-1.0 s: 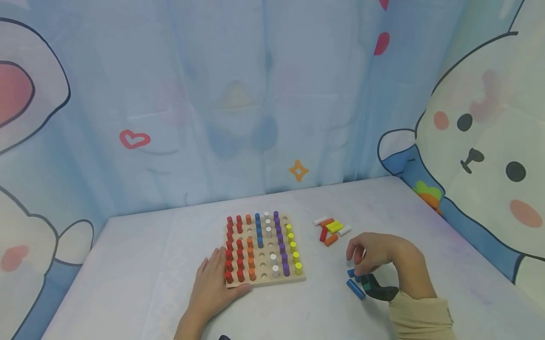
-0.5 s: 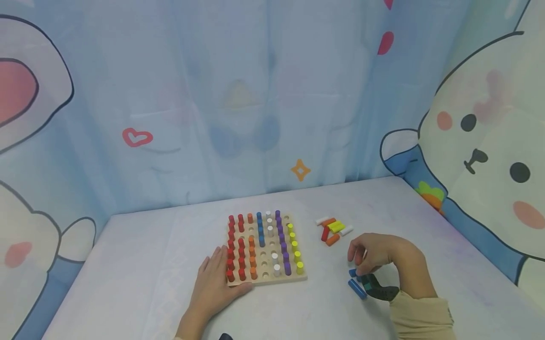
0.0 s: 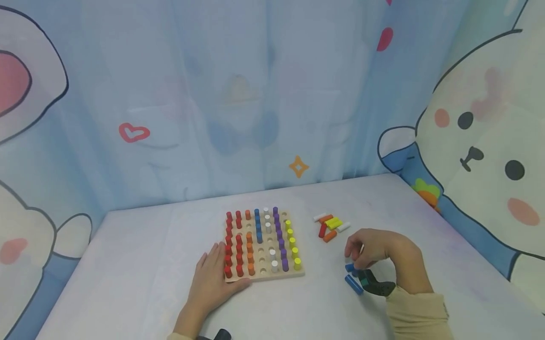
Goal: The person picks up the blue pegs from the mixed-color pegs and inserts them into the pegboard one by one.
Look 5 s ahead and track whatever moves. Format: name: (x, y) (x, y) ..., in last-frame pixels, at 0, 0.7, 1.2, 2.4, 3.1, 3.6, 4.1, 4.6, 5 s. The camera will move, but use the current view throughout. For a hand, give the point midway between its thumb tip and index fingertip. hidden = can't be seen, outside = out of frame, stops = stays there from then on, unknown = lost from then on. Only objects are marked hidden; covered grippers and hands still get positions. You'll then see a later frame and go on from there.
blue wooden peg: (352, 267) (348, 253) (344, 247) (331, 237) (321, 234) (312, 230) (305, 228) (294, 230) (284, 233)
right hand: (366, 260) (359, 247) (357, 242) (344, 233) (333, 229) (326, 226) (321, 225) (310, 227) (301, 232)

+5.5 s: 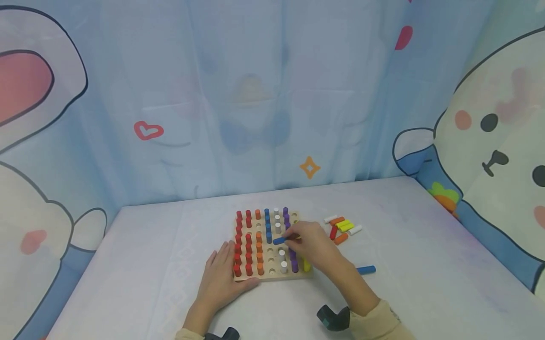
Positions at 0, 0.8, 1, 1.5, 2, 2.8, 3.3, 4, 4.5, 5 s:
blue wooden peg: (281, 240) (272, 249) (271, 249) (271, 249) hidden hidden (269, 249) stops
right hand: (298, 241) (287, 248) (286, 249) (284, 247) (280, 245) (280, 247) (283, 247) (321, 227) (362, 233) (378, 251)

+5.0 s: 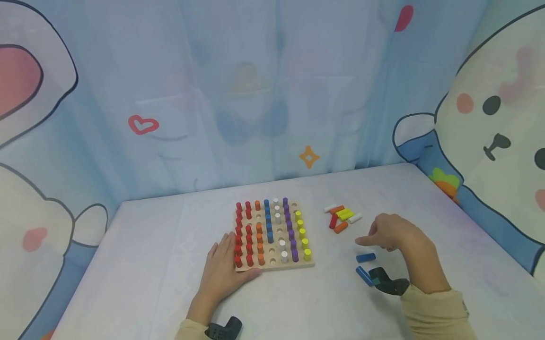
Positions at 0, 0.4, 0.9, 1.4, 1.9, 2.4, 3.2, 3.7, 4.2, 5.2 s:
blue wooden peg: (365, 258) (365, 258) hidden hidden hidden (359, 242) (346, 236) (334, 233) (325, 228) (289, 231)
right hand: (378, 240) (379, 247) (375, 253) (375, 254) (373, 250) (364, 233) (355, 229) (347, 231) (339, 229) (305, 228)

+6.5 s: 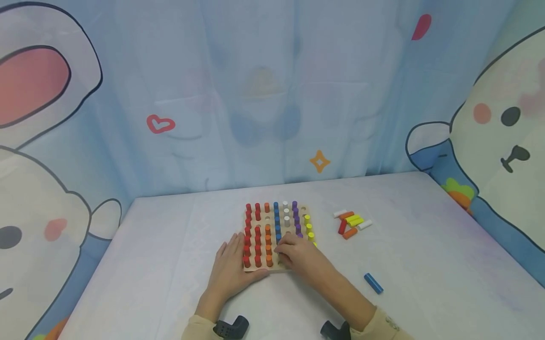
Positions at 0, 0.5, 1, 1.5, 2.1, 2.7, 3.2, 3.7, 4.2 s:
right hand: (292, 253) (291, 257) (293, 257) (292, 251) (291, 255) (292, 253) (291, 251) (306, 238) (339, 236)

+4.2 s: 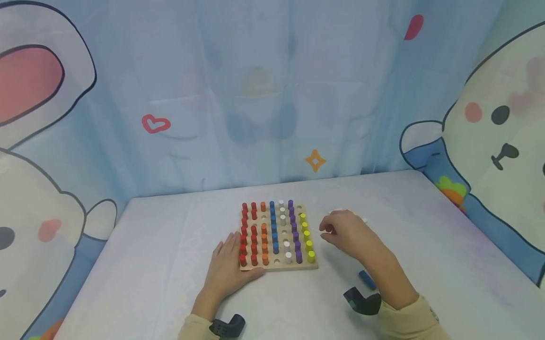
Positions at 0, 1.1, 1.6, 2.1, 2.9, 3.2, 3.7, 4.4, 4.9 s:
blue wooden peg: (367, 280) (367, 280) (369, 280) (368, 280) (349, 268) (343, 263) (326, 246) (298, 236) (283, 249)
right hand: (335, 234) (364, 263) (366, 266) (365, 267) (352, 257) (347, 252) (337, 239) (315, 236) (296, 253)

